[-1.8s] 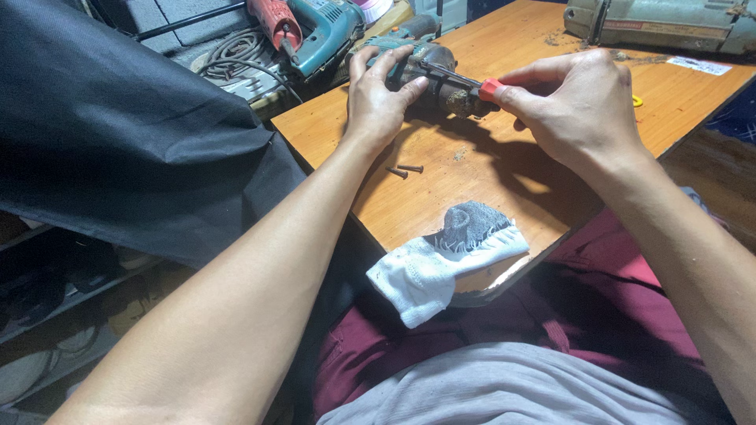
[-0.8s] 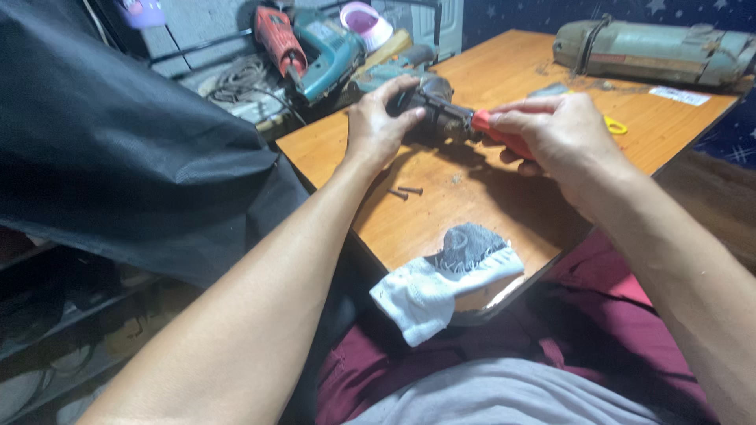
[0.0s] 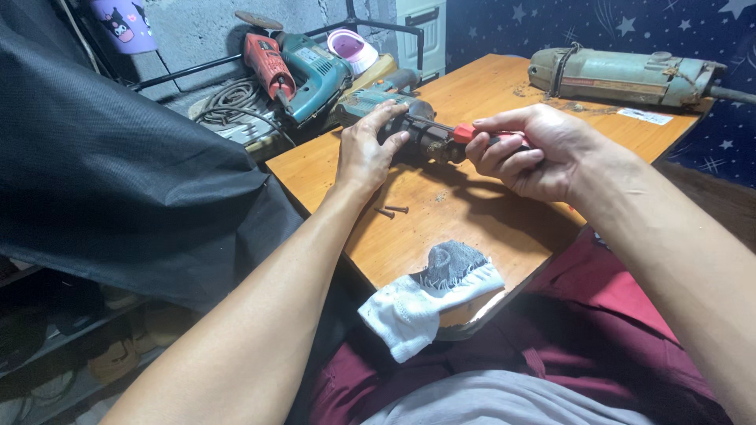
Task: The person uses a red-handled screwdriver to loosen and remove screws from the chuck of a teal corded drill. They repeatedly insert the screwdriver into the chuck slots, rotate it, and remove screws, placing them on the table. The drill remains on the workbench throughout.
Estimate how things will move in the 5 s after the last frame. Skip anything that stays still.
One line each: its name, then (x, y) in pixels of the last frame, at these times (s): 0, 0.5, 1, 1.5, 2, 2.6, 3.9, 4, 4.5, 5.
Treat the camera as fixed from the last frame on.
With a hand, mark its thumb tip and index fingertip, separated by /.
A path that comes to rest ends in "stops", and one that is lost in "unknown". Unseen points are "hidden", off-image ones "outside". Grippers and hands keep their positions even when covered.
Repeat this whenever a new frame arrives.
red-handled screwdriver: (464, 133) (462, 138) (461, 137) (468, 131) (463, 132) (448, 134) stops
left hand: (406, 138)/(403, 106) (404, 138)/(402, 107) (407, 134)/(404, 108) (403, 131)/(391, 138) (423, 121)/(453, 127) (414, 122)/(446, 125) (411, 123)/(449, 120) (401, 123)/(445, 124) (401, 121)/(436, 122) (403, 117)/(435, 124)
right hand: (482, 122)/(479, 133) (476, 125)/(480, 137) (474, 133)/(465, 143) (488, 119)/(479, 135) (482, 126)/(468, 136) (460, 130)/(451, 132) (450, 137)/(443, 136) (454, 133)/(449, 136) (453, 132)/(452, 138) (452, 140)/(439, 134)

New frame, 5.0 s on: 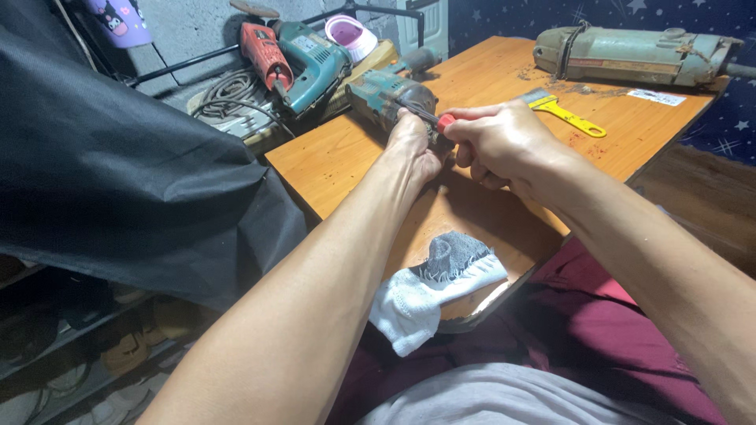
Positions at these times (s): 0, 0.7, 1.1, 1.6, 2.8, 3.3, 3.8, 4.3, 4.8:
red-handled screwdriver: (445, 123) (447, 122) (456, 124) (469, 126) (480, 136) (481, 137) (479, 139) (485, 142) (483, 147)
teal corded drill with rusty chuck: (392, 97) (394, 95) (398, 101) (401, 99) (406, 106) (407, 105) (405, 108) (397, 111) (398, 112)
left hand: (403, 104)/(436, 111) (404, 107)/(443, 112) (414, 106)/(454, 119) (410, 112)/(408, 136) (387, 93)/(396, 97) (386, 85)/(395, 91) (372, 90)/(382, 91) (368, 91)/(337, 103) (376, 78)/(346, 97)
right hand: (452, 127)/(438, 121) (448, 128)/(438, 123) (454, 115)/(456, 134) (476, 120)/(475, 138) (484, 131)/(473, 138) (490, 136)/(472, 138) (485, 140)/(468, 139) (492, 143)/(476, 146) (491, 151)/(467, 144)

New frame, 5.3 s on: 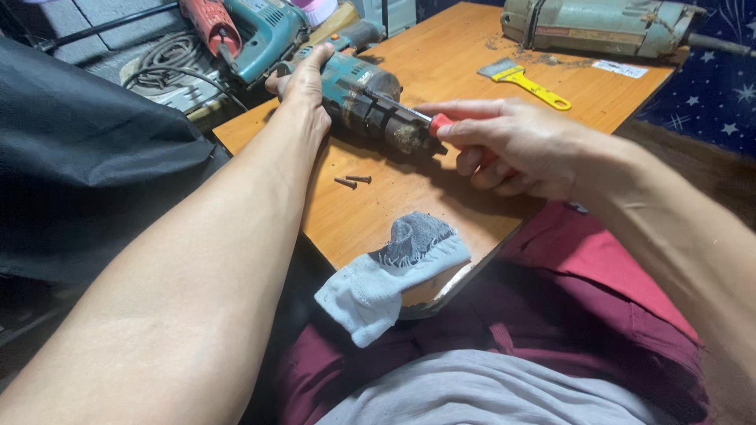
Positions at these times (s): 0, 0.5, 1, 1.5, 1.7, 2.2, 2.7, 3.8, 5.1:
red-handled screwdriver: (441, 124) (436, 126) (437, 126) (438, 130) (438, 132) (443, 138) (445, 130) (442, 128) (425, 95)
left hand: (332, 42)/(290, 63) (334, 43)/(288, 59) (336, 45)/(289, 62) (336, 45)/(289, 65) (337, 47)/(287, 66) (333, 50)/(281, 69) (330, 49)/(282, 72) (329, 48)/(283, 71) (343, 67)/(308, 63)
right hand: (440, 130)/(414, 113) (438, 131)/(413, 116) (432, 128)/(413, 116) (433, 145)/(420, 119) (435, 150)/(415, 122) (442, 154)/(429, 117) (466, 117)/(432, 119) (448, 127)/(431, 124) (449, 86)/(447, 110)

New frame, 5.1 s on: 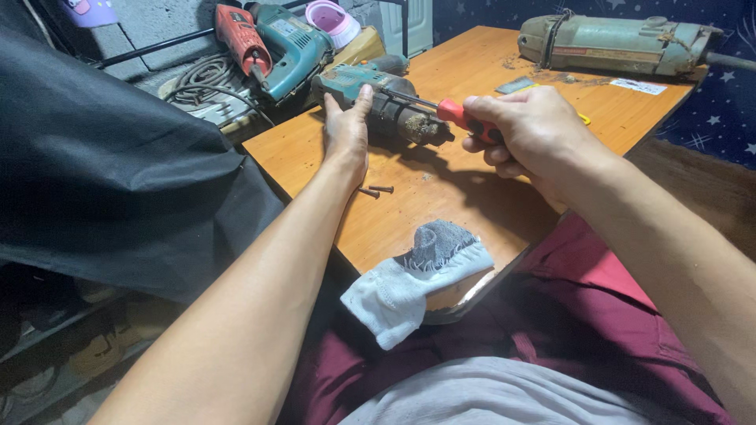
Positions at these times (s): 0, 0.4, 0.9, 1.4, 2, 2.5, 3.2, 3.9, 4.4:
red-handled screwdriver: (449, 111) (450, 116) (451, 120) (452, 116) (451, 118) (449, 118) (443, 120) (440, 123) (446, 122)
left hand: (369, 86)/(335, 82) (372, 88)/(326, 81) (371, 88)/(349, 74) (368, 94)/(359, 80) (379, 92)/(381, 86) (380, 88)/(384, 84) (385, 81)/(382, 85) (379, 85)/(382, 80) (381, 85)/(384, 79)
right hand: (472, 102)/(469, 125) (463, 114)/(460, 125) (459, 127)/(461, 128) (465, 119)/(469, 120) (456, 132)/(455, 118) (449, 133)/(448, 97) (439, 128)/(436, 104) (440, 131)/(435, 122) (456, 122)/(445, 113)

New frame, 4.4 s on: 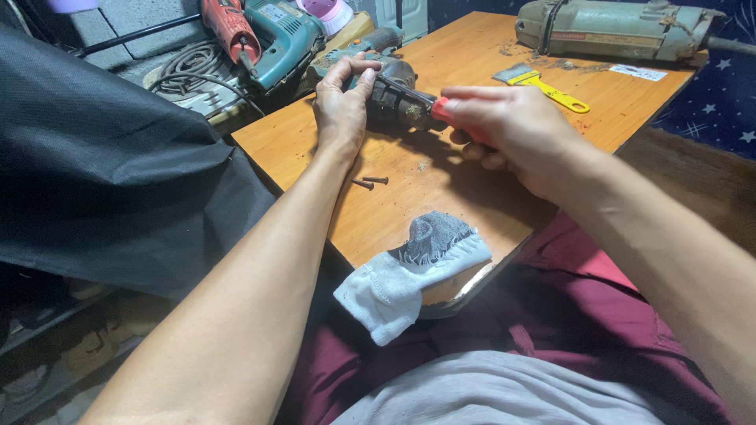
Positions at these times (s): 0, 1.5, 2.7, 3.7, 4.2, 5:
right hand: (452, 108)/(440, 99) (452, 125)/(447, 91) (457, 116)/(442, 103) (460, 129)/(450, 96) (470, 105)/(462, 128) (468, 117)/(469, 133)

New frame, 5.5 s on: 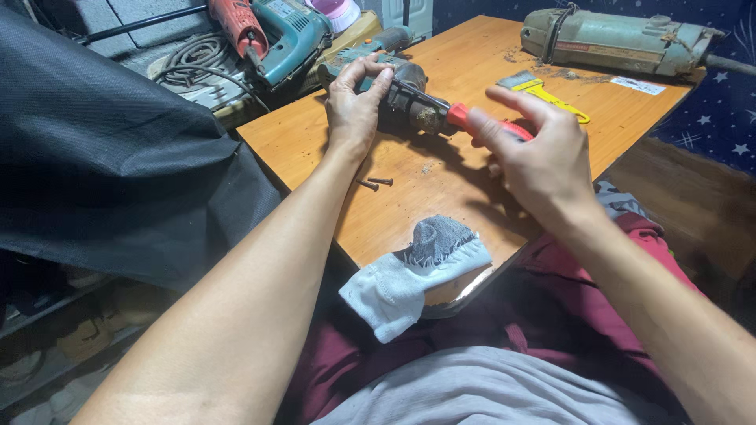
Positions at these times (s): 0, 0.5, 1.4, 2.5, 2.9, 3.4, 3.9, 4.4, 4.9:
right hand: (478, 124)/(491, 100) (469, 136)/(477, 105) (467, 141)/(479, 102) (487, 108)/(483, 139) (467, 126)/(472, 107) (483, 124)/(477, 134) (494, 110)/(476, 116) (473, 142)/(477, 106) (468, 135)/(481, 108)

